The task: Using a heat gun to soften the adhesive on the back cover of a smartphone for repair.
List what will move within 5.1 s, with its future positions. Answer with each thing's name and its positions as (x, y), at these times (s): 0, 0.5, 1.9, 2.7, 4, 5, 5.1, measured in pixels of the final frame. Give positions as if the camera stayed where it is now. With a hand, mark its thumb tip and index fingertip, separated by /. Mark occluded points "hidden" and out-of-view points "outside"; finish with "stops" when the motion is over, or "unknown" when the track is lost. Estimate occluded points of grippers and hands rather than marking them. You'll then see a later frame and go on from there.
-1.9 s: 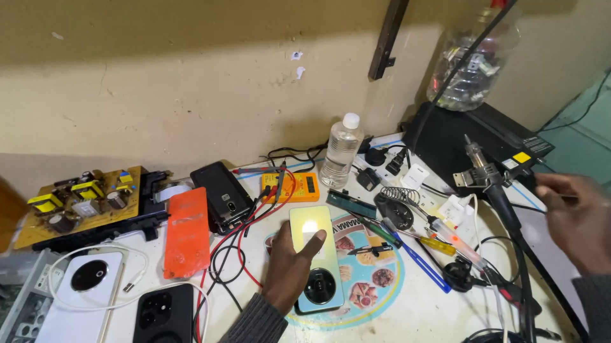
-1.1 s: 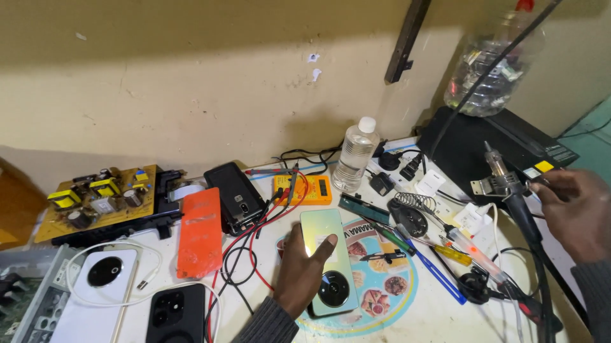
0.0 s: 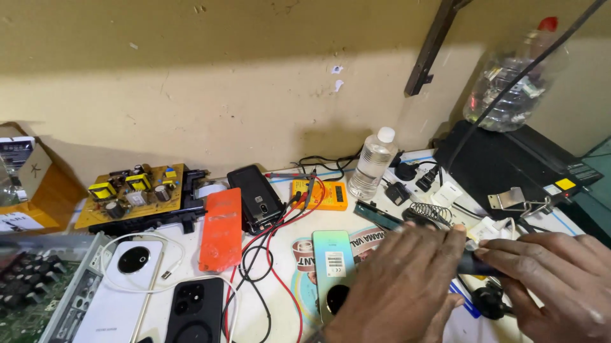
black hot air gun with hose: (463, 261) (385, 206) (377, 197) (379, 200) (362, 197) (370, 212) (368, 212)
left hand: (452, 292)/(458, 225) (394, 219)/(385, 202) (321, 260)/(335, 233) (316, 251)/(326, 228) (313, 249)/(311, 211) (310, 249)/(317, 221) (307, 250)/(316, 221)

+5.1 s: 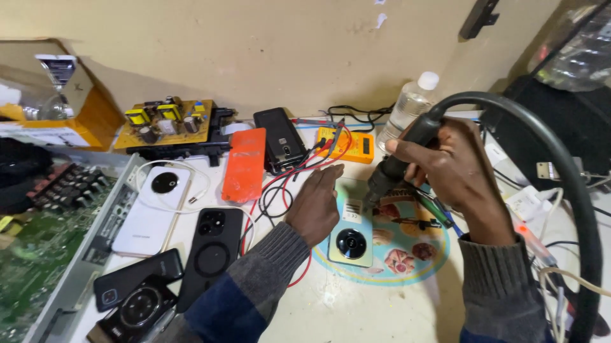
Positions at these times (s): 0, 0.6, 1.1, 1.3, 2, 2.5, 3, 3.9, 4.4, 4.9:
black hot air gun with hose: (399, 160) (403, 147) (389, 161) (382, 183) (364, 193) (377, 210) (400, 210) (379, 145) (377, 188) (374, 169)
left hand: (330, 195)/(342, 167) (332, 198)/(342, 166) (351, 273)/(331, 181) (344, 273)/(333, 183) (315, 223)/(333, 183) (317, 217)/(335, 186) (323, 218)/(336, 187) (333, 224)/(333, 173) (321, 219)/(333, 180) (328, 220)/(330, 177)
right hand: (391, 144)/(396, 155) (400, 135)/(403, 139) (380, 150)/(385, 156) (368, 174)/(378, 181) (351, 190)/(356, 192) (361, 213)/(368, 213) (386, 218)/(383, 214) (375, 141)/(377, 141) (363, 187)/(368, 186) (366, 166)/(371, 164)

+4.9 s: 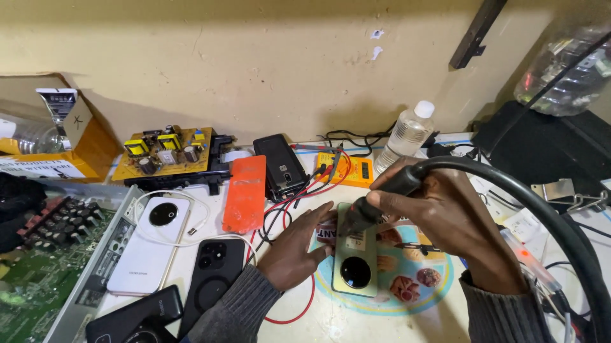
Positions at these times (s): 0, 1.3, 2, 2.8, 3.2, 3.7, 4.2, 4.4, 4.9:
black hot air gun with hose: (378, 199) (383, 189) (418, 176) (413, 211) (372, 212) (395, 226) (392, 177) (398, 166) (382, 210)
iridescent green smartphone with round camera: (356, 248) (356, 248) (356, 248) (357, 233) stops
left hand: (330, 247)/(331, 203) (332, 249)/(341, 216) (332, 249)/(339, 215) (351, 277)/(341, 215) (317, 257)/(339, 213) (314, 253)/(338, 214) stops
right hand: (370, 196)/(375, 193) (380, 183)/(381, 179) (413, 168)/(416, 172) (404, 204)/(408, 205) (361, 218)/(363, 212) (381, 228)/(384, 227) (386, 176)/(390, 173) (394, 164)/(396, 165) (371, 208)/(375, 207)

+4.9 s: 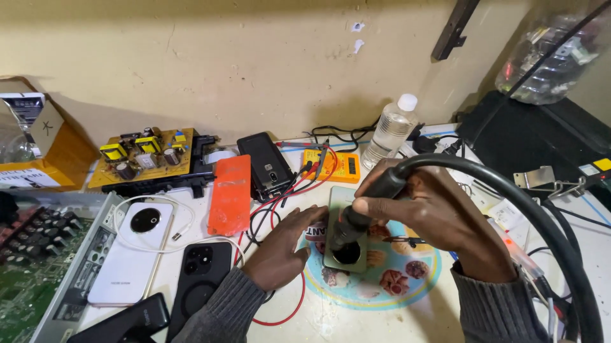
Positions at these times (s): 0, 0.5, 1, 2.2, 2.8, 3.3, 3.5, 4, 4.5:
black hot air gun with hose: (367, 206) (366, 219) (379, 219) (369, 208) (391, 219) (381, 221) (397, 210) (404, 187) (401, 179)
left hand: (301, 252)/(324, 206) (302, 247)/(325, 208) (300, 246)/(325, 211) (318, 249)/(329, 216) (306, 247)/(328, 216) (299, 244)/(326, 218) (300, 245)/(326, 218) (303, 238)/(328, 219) (315, 232)/(329, 214)
right hand: (355, 204)/(360, 203) (353, 222)/(360, 221) (364, 218)/(369, 217) (357, 200)/(363, 202) (373, 218)/(376, 215) (364, 222)/(370, 223) (382, 210)/(385, 211) (396, 178)/(399, 184) (397, 169)/(399, 173)

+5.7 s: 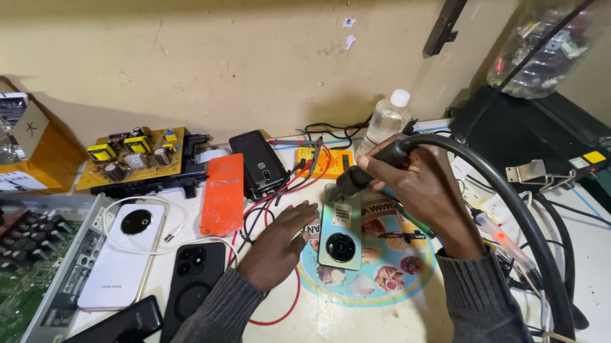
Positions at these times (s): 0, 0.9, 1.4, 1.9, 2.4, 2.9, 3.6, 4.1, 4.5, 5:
black hot air gun with hose: (368, 171) (369, 163) (371, 179) (371, 167) (367, 183) (364, 166) (365, 165) (371, 159) (396, 160) (396, 186)
right hand: (361, 158)/(362, 165) (361, 153)/(362, 157) (362, 161)/(370, 172) (362, 153)/(366, 154) (358, 165)/(365, 177) (359, 155)/(359, 161) (358, 154)/(358, 160) (365, 150)/(366, 155) (390, 148)/(395, 158) (383, 174)/(392, 178)

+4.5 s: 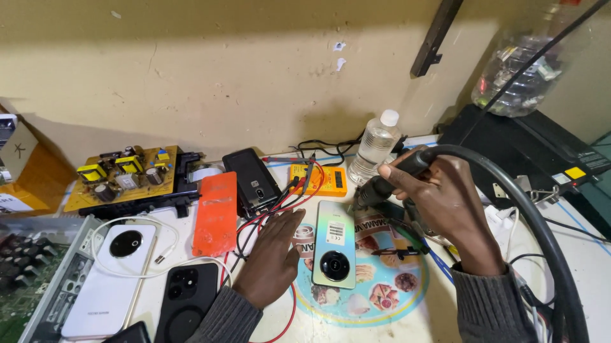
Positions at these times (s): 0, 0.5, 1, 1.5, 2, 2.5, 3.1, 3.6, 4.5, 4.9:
black hot air gun with hose: (388, 181) (388, 206) (389, 192) (354, 185) (358, 196) (356, 217) (359, 185) (360, 213) (384, 183) (392, 197)
right hand: (382, 169)/(387, 178) (375, 195)/(384, 198) (381, 179)/(387, 189) (352, 174)/(353, 176) (352, 185)/(355, 186) (346, 211)/(351, 212) (356, 180)/(357, 178) (349, 208)/(353, 209) (380, 171)/(382, 177) (385, 184)/(391, 189)

